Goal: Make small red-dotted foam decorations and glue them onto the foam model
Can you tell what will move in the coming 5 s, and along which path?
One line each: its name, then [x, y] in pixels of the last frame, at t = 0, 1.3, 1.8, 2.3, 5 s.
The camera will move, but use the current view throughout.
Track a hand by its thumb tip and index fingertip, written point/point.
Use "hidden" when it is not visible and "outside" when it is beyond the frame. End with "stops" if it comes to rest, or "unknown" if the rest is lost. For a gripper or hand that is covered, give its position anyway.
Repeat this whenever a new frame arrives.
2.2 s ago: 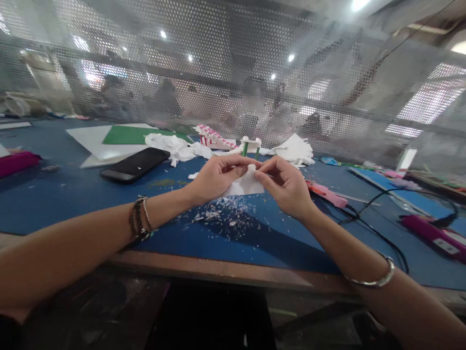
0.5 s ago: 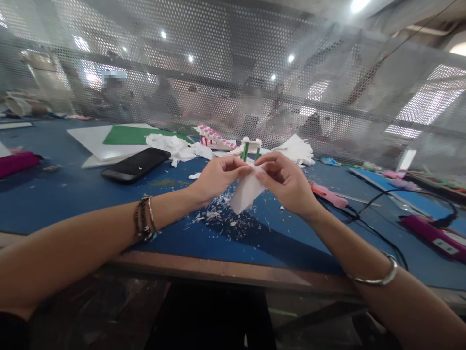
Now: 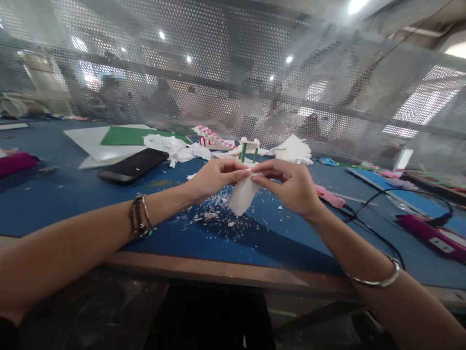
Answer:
small white tissue piece: [244, 193] [246, 188] [244, 182] [249, 180] [248, 176]
left hand: [249, 174]/[251, 176] [249, 175]/[254, 172] [250, 171]/[257, 170] [249, 171]/[256, 170] [250, 168]/[250, 167]
right hand: [253, 180]/[250, 173] [255, 174]/[257, 175] [254, 175]/[259, 175] [255, 175]/[257, 177] [270, 182]/[274, 164]

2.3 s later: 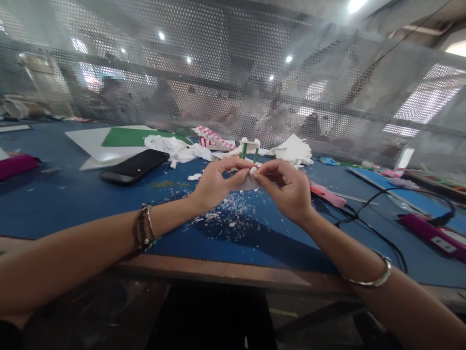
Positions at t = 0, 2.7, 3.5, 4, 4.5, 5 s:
small white tissue piece: [250, 181] [249, 177] [255, 189] [243, 195] [247, 200] [244, 202]
left hand: [250, 171]/[257, 170] [251, 169]/[251, 167] [256, 186]/[258, 182] [253, 184]/[250, 183] [253, 188]/[251, 186] [251, 188]/[250, 188]
right hand: [256, 176]/[258, 178] [271, 182]/[275, 165] [267, 179]/[259, 186] [256, 188]/[249, 184] [258, 185]/[254, 188] [256, 191]/[247, 188]

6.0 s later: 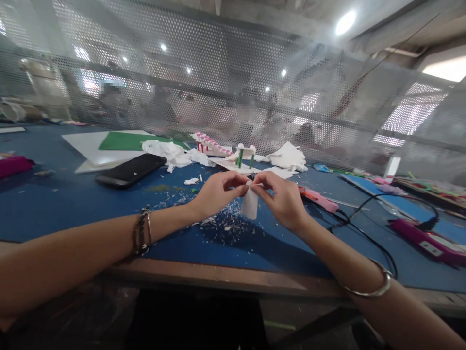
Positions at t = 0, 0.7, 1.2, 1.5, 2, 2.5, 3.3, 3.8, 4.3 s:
small white tissue piece: [250, 201] [244, 196] [246, 190] [248, 187] [249, 193] [247, 198] [245, 202] [246, 201] [250, 200]
left hand: [251, 188]/[252, 187] [252, 186]/[250, 184] [249, 185]/[256, 184] [250, 182]/[256, 176] [251, 184]/[262, 178] [253, 185]/[253, 185] [251, 186]/[249, 190] [252, 188]/[253, 189] [253, 190]/[257, 189]
right hand: [252, 184]/[253, 189] [255, 183]/[258, 187] [253, 186]/[256, 187] [256, 184]/[260, 186] [255, 182]/[260, 186] [252, 193]/[251, 185] [258, 192]/[248, 191] [254, 191]/[256, 194] [257, 191]/[261, 194]

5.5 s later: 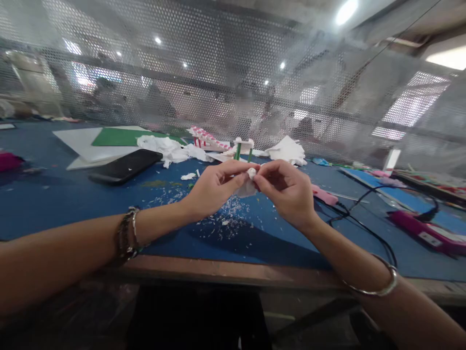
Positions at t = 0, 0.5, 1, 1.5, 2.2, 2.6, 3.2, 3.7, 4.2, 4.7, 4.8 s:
small white tissue piece: [249, 183] [252, 177] [252, 186] [258, 186] [242, 176] [242, 176] [240, 170] [240, 168] [241, 168] [243, 171] [245, 173]
pink hot glue gun: [324, 195] [324, 195] [324, 195] [324, 195] [304, 185] [304, 152] [283, 148] [282, 148] [283, 148] [301, 182] [300, 182]
left hand: [251, 178]/[264, 172] [252, 183]/[272, 172] [252, 182]/[258, 176] [254, 186]/[257, 184] [240, 179]/[242, 180] [237, 176]/[238, 178] [235, 171]/[235, 170] [235, 170]/[236, 170] [235, 170]/[235, 169] [240, 173]/[240, 172] [242, 173]/[241, 169]
right hand: [255, 178]/[259, 182] [257, 180]/[257, 183] [261, 179]/[260, 183] [273, 164]/[269, 167] [304, 190]/[321, 197] [306, 158]/[310, 170] [283, 169]/[287, 152] [284, 167]/[286, 152] [287, 165]/[288, 151] [297, 180]/[306, 187] [298, 178]/[309, 186]

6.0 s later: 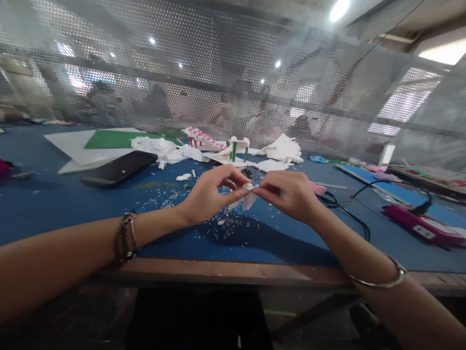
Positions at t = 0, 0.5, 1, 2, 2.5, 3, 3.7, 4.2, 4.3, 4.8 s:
small white tissue piece: [249, 195] [249, 195] [250, 193] [246, 190] [247, 190] [247, 191] [245, 187] [243, 183] stops
left hand: [249, 191]/[247, 188] [248, 191]/[248, 188] [245, 191]/[249, 187] [244, 188]/[247, 185] [243, 189]/[247, 185] [244, 188]/[246, 184] [243, 186]/[244, 179] [240, 178]/[238, 174] stops
right hand: [251, 189]/[264, 198] [254, 187]/[264, 198] [254, 188]/[262, 198] [259, 185]/[260, 192] [270, 183]/[267, 192] [269, 184]/[263, 189] [264, 182]/[255, 189] [263, 194]/[249, 197] [265, 193]/[247, 183] [265, 172]/[270, 181]

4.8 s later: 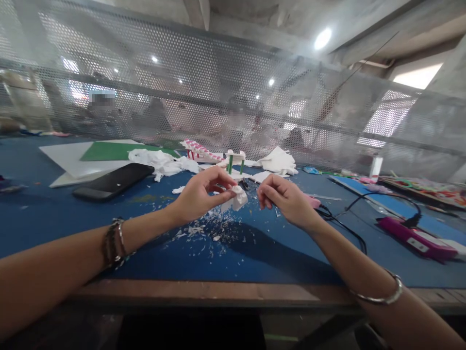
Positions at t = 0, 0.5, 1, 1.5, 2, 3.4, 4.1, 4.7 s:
small white tissue piece: [237, 197] [238, 198] [243, 205] [245, 208] [245, 211] [243, 215] [228, 208] [220, 195]
left hand: [235, 194]/[233, 188] [237, 199]/[240, 196] [241, 204]/[245, 202] [242, 208]/[245, 205] [243, 211]/[242, 210] [242, 212]/[242, 210] [231, 201]/[230, 198] [223, 188]/[222, 187]
right hand: [260, 186]/[266, 195] [259, 190]/[263, 208] [244, 216]/[258, 210] [246, 210]/[251, 213] [248, 212]/[253, 218] [258, 194]/[257, 199] [250, 202]/[251, 204] [242, 207]/[244, 212]

